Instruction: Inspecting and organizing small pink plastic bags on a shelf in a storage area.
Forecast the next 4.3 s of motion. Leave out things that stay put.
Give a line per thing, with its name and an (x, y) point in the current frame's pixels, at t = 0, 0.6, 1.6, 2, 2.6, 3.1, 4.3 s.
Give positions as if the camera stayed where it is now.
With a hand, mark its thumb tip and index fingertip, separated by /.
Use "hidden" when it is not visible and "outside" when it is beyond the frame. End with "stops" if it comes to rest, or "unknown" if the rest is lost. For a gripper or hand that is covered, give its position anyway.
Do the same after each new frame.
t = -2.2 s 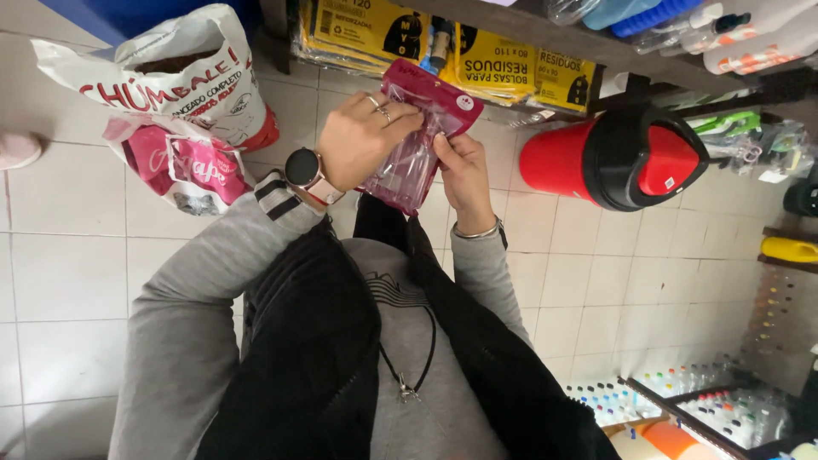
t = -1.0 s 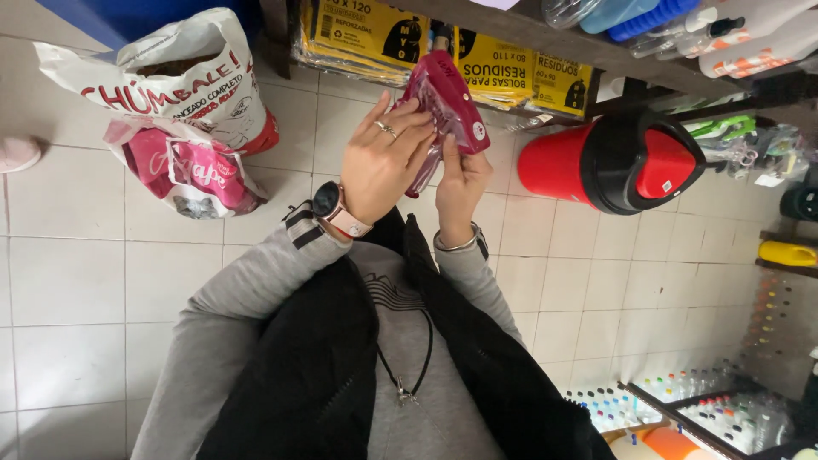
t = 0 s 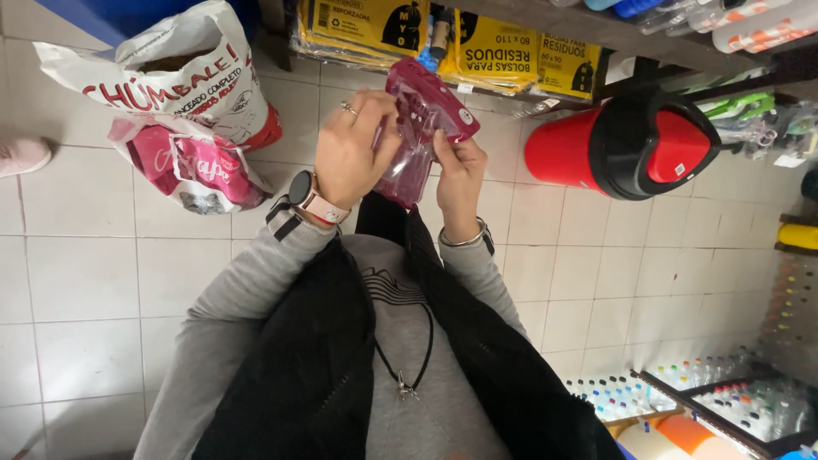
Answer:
left hand: (395, 123)/(391, 110) (413, 139)/(416, 111) (409, 138)/(416, 125) (405, 140)/(417, 120) (407, 139)/(412, 120) (406, 134)/(409, 118) (405, 133)/(407, 129)
right hand: (439, 134)/(433, 126) (430, 134)/(432, 112) (422, 141)/(442, 114) (422, 140)/(440, 113) (421, 138)/(440, 106) (424, 139)/(440, 107) (412, 138)/(435, 106)

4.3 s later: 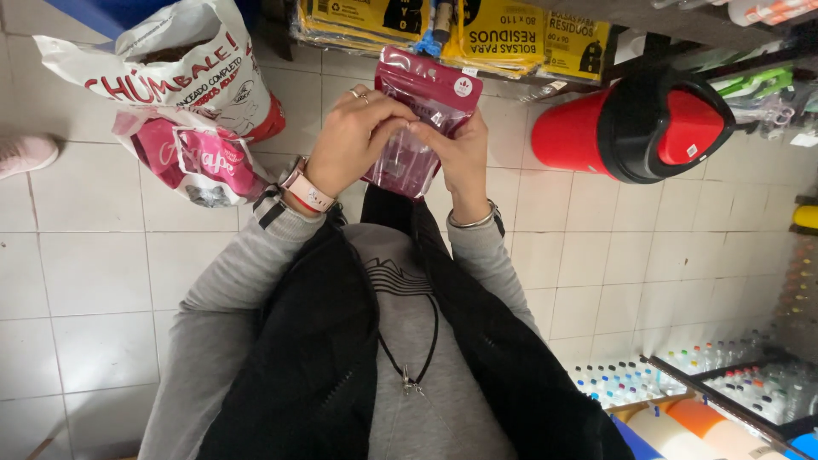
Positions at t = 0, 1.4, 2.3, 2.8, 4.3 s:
left hand: (403, 121)/(406, 116) (409, 123)/(410, 116) (403, 112)/(401, 111) (386, 105)/(382, 109) (402, 123)/(397, 115)
right hand: (412, 126)/(436, 92) (420, 120)/(422, 107) (415, 114)/(429, 102) (424, 116)/(428, 100) (419, 120)/(421, 104)

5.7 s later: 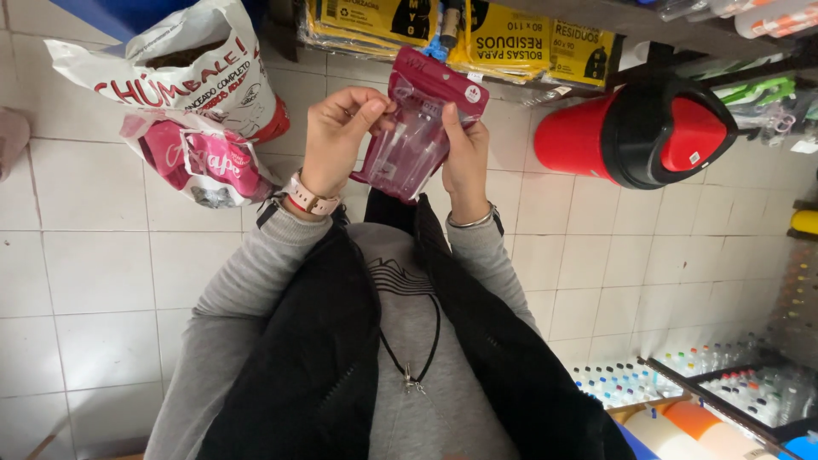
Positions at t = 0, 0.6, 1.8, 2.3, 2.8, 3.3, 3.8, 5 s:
pink plastic pouch of travel bottles: (418, 125) (417, 100) (428, 103) (427, 112) (426, 123) (422, 128) (425, 122) (527, 44)
left hand: (379, 103)/(385, 103) (397, 117)/(392, 107) (410, 129)/(419, 100) (410, 102)/(410, 90) (399, 130)/(411, 106) (399, 121)/(410, 107) (403, 125)/(410, 108) (431, 46)/(437, 48)
right hand: (453, 106)/(439, 97) (436, 107)/(434, 84) (432, 126)/(454, 95) (434, 122)/(449, 95) (422, 124)/(430, 100) (423, 127)/(430, 100) (424, 126)/(429, 102) (550, 46)/(563, 22)

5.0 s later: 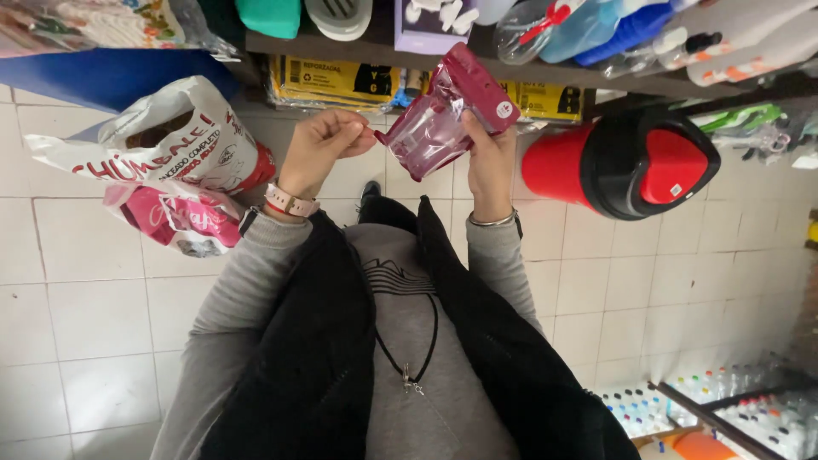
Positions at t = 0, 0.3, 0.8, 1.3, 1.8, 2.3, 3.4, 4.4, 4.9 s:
pink plastic pouch of travel bottles: (445, 115) (460, 42) outside outside (359, 1) stops
left hand: (355, 125)/(363, 124) (356, 87)/(354, 83) (319, 71)/(322, 68) (317, 45)/(323, 43) (346, 40)/(355, 39) (363, 50)/(383, 48) (391, 57)/(400, 55) (394, 60)/(393, 53) (376, 58)/(381, 62)
right hand: (466, 115)/(477, 93) (505, 35)/(500, 19) outside outside (370, 41)/(370, 14) (382, 52)/(381, 42) (410, 50)/(413, 50) (406, 59)/(406, 60) (390, 45)/(411, 37)

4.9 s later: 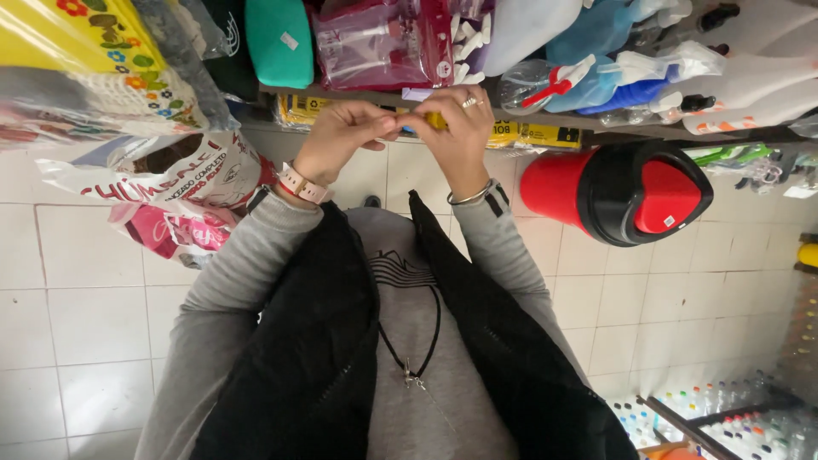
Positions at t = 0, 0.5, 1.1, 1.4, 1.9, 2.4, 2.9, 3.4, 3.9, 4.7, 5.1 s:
pink plastic pouch of travel bottles: hidden hidden (461, 36) (515, 144) (419, 164) (411, 228) (410, 240) (406, 238) (407, 238) (405, 238) (400, 237)
left hand: (388, 120)/(393, 121) (327, 97)/(334, 102) (350, 132)/(349, 136) (350, 154)/(352, 161) (378, 206)/(376, 201) (410, 252)/(407, 240) (407, 241)/(405, 238) (408, 243)/(405, 238) (407, 239)/(404, 234) (404, 230)/(400, 225) (399, 226)/(394, 223)
right hand: (403, 113)/(425, 109) outside (454, 39)/(494, 23) (469, 160)/(515, 159) (420, 205)/(446, 175) (430, 251)/(445, 206) (414, 255)/(424, 243) (424, 246)/(424, 245) (423, 246)/(421, 245) (421, 253)/(419, 249) (419, 254)/(419, 252)

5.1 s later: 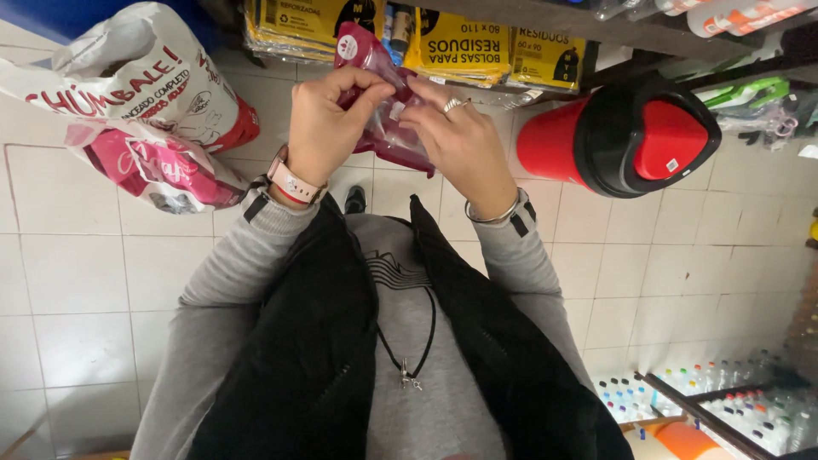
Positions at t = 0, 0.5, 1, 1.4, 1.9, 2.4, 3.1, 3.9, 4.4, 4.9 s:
pink plastic pouch of travel bottles: (387, 100) (381, 98) (385, 101) (381, 101) (382, 97) (384, 98) (390, 97) (435, 99) (437, 94) (426, 90)
left hand: (386, 87)/(380, 85) (385, 85)/(380, 82) (389, 86)/(382, 82) (386, 81)/(379, 77) (389, 81)/(384, 77) (388, 80)/(383, 76) (378, 79)/(371, 76) (406, 112)/(409, 102) (400, 118)/(414, 97) (400, 113)/(397, 104)
right hand: (409, 124)/(410, 118) (400, 118)/(406, 113) (408, 122)/(406, 113) (396, 112)/(398, 101) (392, 109)/(401, 96) (399, 112)/(407, 99) (419, 95)/(434, 76) (428, 119)/(437, 93) (422, 119)/(426, 95) (420, 108)/(419, 95)

